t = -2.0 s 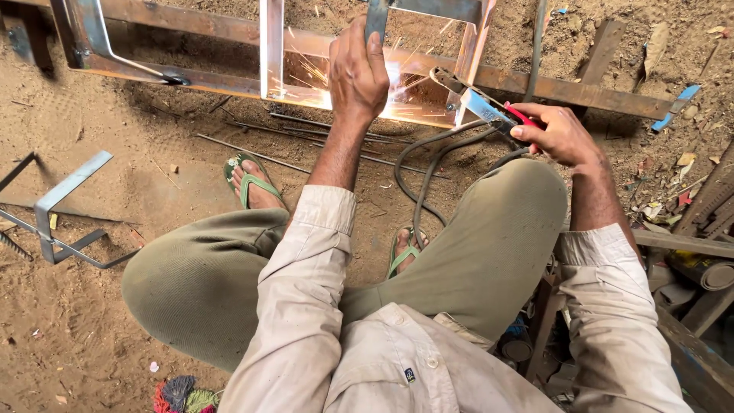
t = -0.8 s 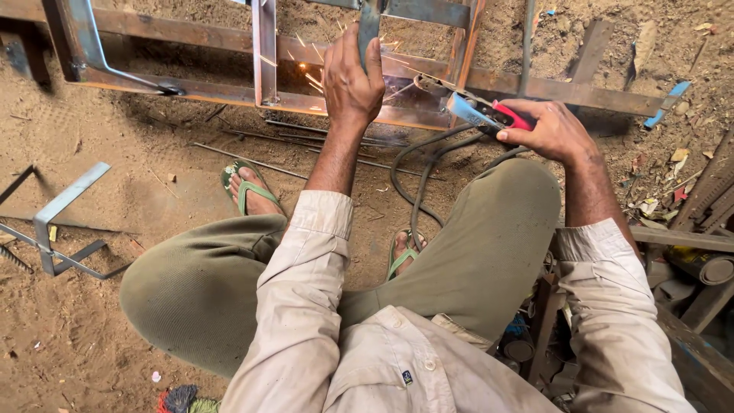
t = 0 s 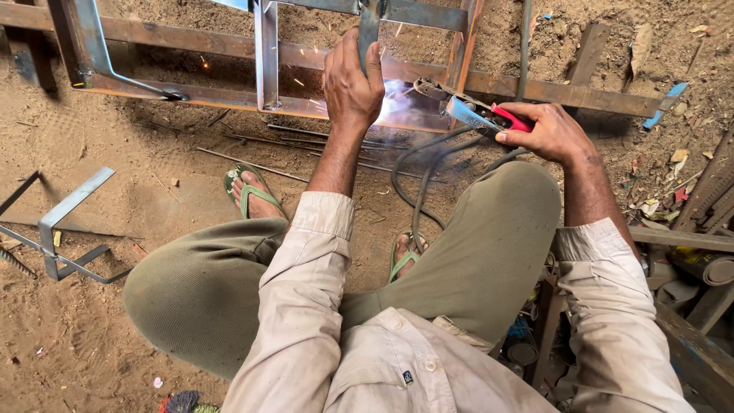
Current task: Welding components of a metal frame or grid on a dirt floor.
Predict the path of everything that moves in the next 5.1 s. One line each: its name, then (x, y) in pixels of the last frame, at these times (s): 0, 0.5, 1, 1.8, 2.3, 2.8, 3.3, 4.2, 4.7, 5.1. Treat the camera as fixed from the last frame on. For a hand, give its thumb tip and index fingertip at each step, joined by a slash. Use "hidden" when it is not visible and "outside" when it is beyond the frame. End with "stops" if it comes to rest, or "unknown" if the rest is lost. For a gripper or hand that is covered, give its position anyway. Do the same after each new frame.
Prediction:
red-handled welding electrode holder: (479, 109) (481, 109) (483, 113) (493, 118) (503, 111) (579, 170) (481, 178) (526, 177) (531, 167) (510, 178)
left hand: (371, 45)/(354, 28) (374, 43)/(357, 27) (374, 45)/(357, 28) (375, 44)/(355, 25) (378, 41)/(358, 21) (376, 37)/(359, 18) (384, 49)/(382, 41) (396, 42)/(387, 30) outside outside
right hand: (499, 140)/(500, 108) (497, 141)/(500, 109) (496, 143)/(500, 112) (497, 147)/(501, 115) (498, 142)/(499, 113) (546, 215)/(573, 187) (484, 205)/(510, 201) (499, 192)/(532, 196) (503, 190)/(528, 198) (482, 191)/(510, 196)

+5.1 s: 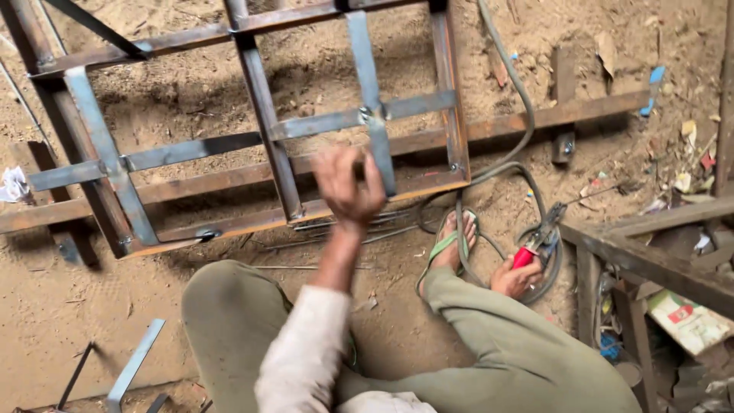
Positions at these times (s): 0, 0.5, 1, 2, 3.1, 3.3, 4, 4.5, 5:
left hand: (374, 151)/(361, 142) (430, 112)/(431, 130) (435, 104)/(438, 123) (399, 107)/(396, 92) (396, 62)/(385, 47) (396, 66)/(381, 48) (388, 95)/(381, 83) (324, 136)/(302, 108) (292, 112)/(292, 96)
right hand: (512, 253)/(540, 250) (471, 54)/(484, 58) unknown

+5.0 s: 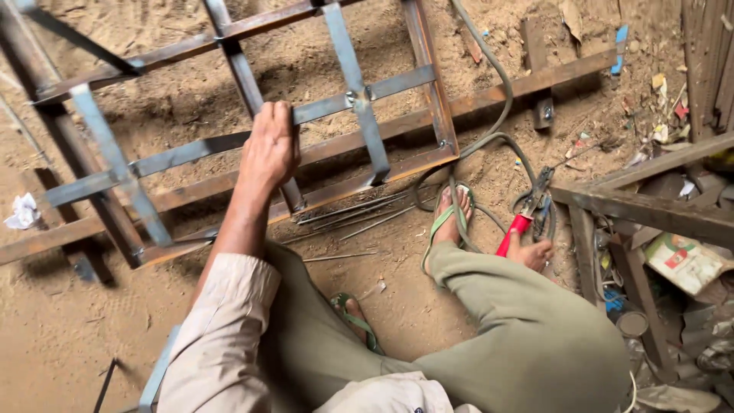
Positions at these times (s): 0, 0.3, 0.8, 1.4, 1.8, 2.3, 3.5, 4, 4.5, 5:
red-handled welding electrode holder: (523, 220) (525, 232) (531, 265) (365, 191) (333, 187) (314, 192) (346, 169) (349, 145) (319, 154) (324, 193)
left hand: (290, 126)/(288, 112) (299, 126)/(295, 108) (295, 138)/(280, 117) (273, 158)/(263, 136) (263, 154)/(255, 139) (259, 148)/(256, 140) (310, 62)/(308, 50) (317, 26)/(305, 8) (297, 139)/(300, 150) (263, 163)/(222, 123)
right hand: (529, 236)/(536, 238) (527, 237)/(538, 232) (547, 257)/(567, 246) (424, 179)/(438, 161) (360, 177)/(372, 163) (364, 177)/(365, 170) (384, 181)/(400, 169) (390, 170)/(407, 160) (365, 164)/(381, 148) (364, 160)/(373, 145)

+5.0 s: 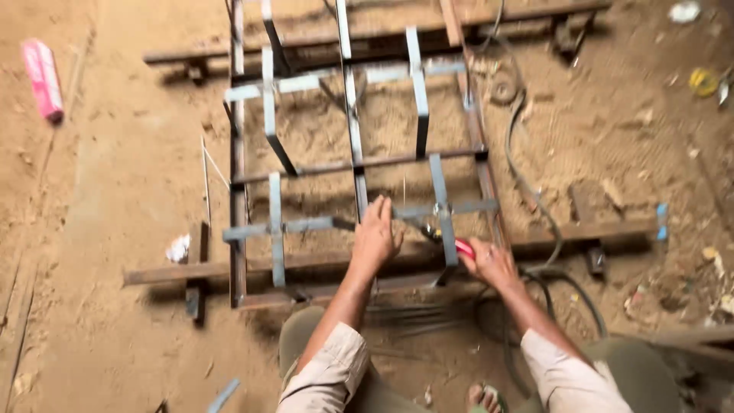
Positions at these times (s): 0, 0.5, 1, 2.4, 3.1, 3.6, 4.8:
left hand: (399, 227)/(385, 195) (391, 213)/(393, 200) (391, 209)/(390, 205) stops
right hand: (461, 251)/(469, 241) (461, 254)/(464, 241) (466, 246)/(465, 236) (457, 244)/(461, 232) (459, 248)/(458, 234) (463, 243)/(467, 233) (456, 240)/(461, 228)

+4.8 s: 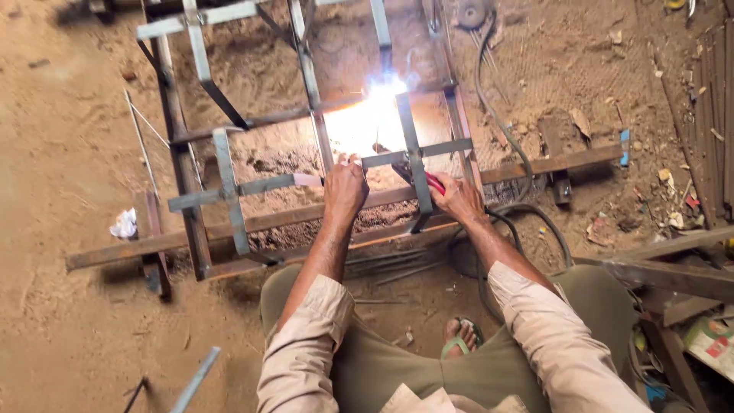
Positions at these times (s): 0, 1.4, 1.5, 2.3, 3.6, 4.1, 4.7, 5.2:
red-handled welding electrode holder: (422, 178) (421, 183) (423, 181) (428, 175) (425, 168) (438, 175) (511, 251) (482, 343)
left hand: (359, 167)/(356, 165) (340, 173)/(336, 149) (338, 175)/(334, 147) (349, 181)/(337, 151) (363, 179)/(347, 149) (355, 173)/(348, 144) (375, 173)/(363, 172) (379, 215)/(358, 206)
right hand: (427, 187)/(431, 173) (426, 180)/(422, 181) (431, 177)/(420, 183) (430, 174)/(423, 181) (425, 171)/(420, 176) (425, 194)/(448, 185) (488, 276)/(508, 288) (481, 374)/(485, 364)

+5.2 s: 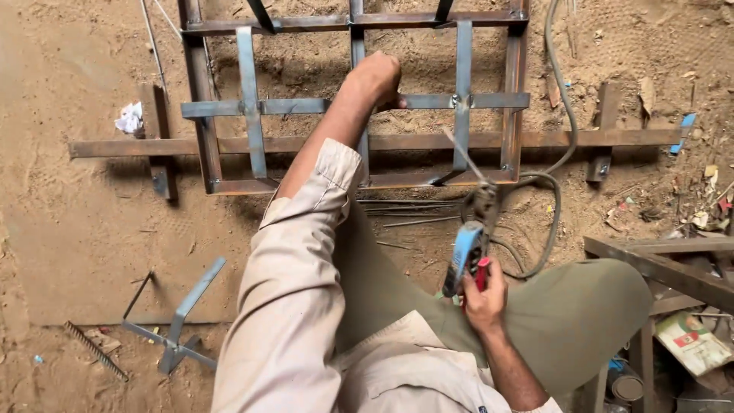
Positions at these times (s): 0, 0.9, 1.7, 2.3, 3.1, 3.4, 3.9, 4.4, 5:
red-handled welding electrode holder: (476, 250) (439, 212) (405, 195) (396, 185) (390, 181) stops
left hand: (406, 106)/(385, 91) (409, 106)/(386, 93) (389, 105)/(362, 104) (385, 105)/(362, 103) (384, 110)/(358, 104) stops
right hand: (467, 275)/(473, 268) (436, 235)/(440, 232) (392, 213)/(405, 203) (381, 202)/(394, 195) (380, 198)/(389, 194) (379, 198)/(388, 197) (380, 195)/(388, 194) stops

